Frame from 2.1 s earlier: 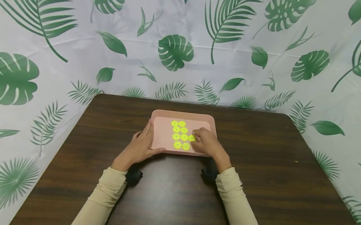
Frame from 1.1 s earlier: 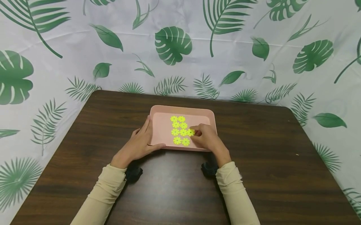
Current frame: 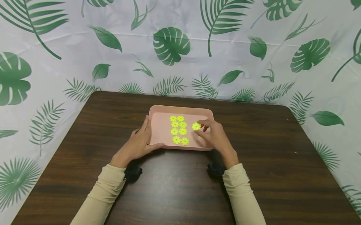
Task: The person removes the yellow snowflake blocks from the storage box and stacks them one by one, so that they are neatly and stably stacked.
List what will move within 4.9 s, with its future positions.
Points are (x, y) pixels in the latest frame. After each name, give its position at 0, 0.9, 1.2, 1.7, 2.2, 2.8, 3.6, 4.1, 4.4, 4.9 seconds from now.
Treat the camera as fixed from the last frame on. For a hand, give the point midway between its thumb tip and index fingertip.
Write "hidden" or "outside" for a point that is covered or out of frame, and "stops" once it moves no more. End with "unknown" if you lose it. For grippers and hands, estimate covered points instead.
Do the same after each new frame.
yellow snowflake block: (196, 126) (232, 126) (242, 127) (241, 134) stops
right hand: (198, 129) (233, 127) (243, 128) (243, 135) (244, 136) (228, 123) (188, 125) (176, 132) (175, 132) (174, 131)

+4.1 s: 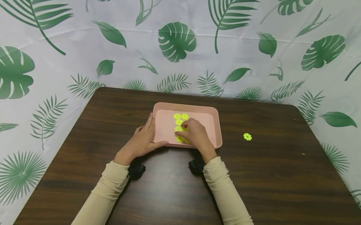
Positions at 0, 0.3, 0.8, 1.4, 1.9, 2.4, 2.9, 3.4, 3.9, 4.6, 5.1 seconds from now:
yellow snowflake block: (178, 129) (178, 129) (177, 129) (177, 129) (180, 125) (196, 121) (227, 118) (257, 129) (251, 135) stops
right hand: (180, 131) (179, 130) (178, 129) (178, 130) (181, 126) (196, 123) (227, 119) (257, 130) (252, 135) stops

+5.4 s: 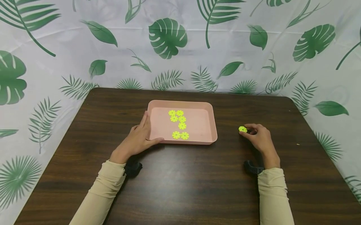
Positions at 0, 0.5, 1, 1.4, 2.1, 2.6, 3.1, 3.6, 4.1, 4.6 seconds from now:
yellow snowflake block: (182, 126) (182, 126) (182, 126) (182, 126) (182, 126) (181, 125) (183, 125) (194, 119) (211, 116) (234, 120)
right hand: (244, 129) (229, 116) (199, 116) (184, 124) (183, 127) (182, 126) (183, 127) (194, 120) (212, 117) (236, 121)

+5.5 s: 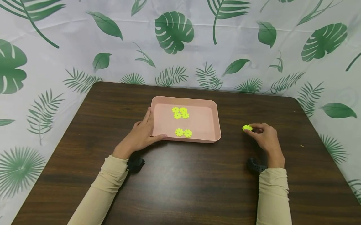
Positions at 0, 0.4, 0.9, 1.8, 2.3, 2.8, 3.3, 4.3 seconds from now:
right hand: (250, 128) (249, 129) (249, 128) (204, 117) (181, 130) stops

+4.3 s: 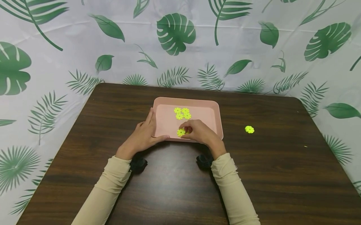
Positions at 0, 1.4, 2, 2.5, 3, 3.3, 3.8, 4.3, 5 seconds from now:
yellow snowflake block: (181, 133) (246, 119) (252, 128) stops
right hand: (182, 134) (246, 120) (254, 128) (252, 130) (253, 126) (242, 119) (203, 122) (192, 134) (192, 134)

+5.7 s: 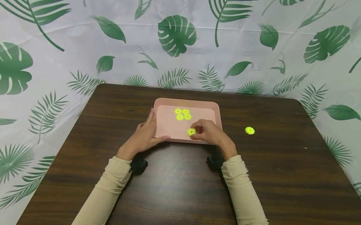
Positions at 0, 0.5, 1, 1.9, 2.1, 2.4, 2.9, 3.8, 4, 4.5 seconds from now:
yellow snowflake block: (191, 132) (214, 120) (242, 121) (251, 128) stops
right hand: (192, 134) (215, 121) (243, 122) (253, 129) (254, 130) (253, 130) (253, 129) (209, 112) (197, 112) (190, 120)

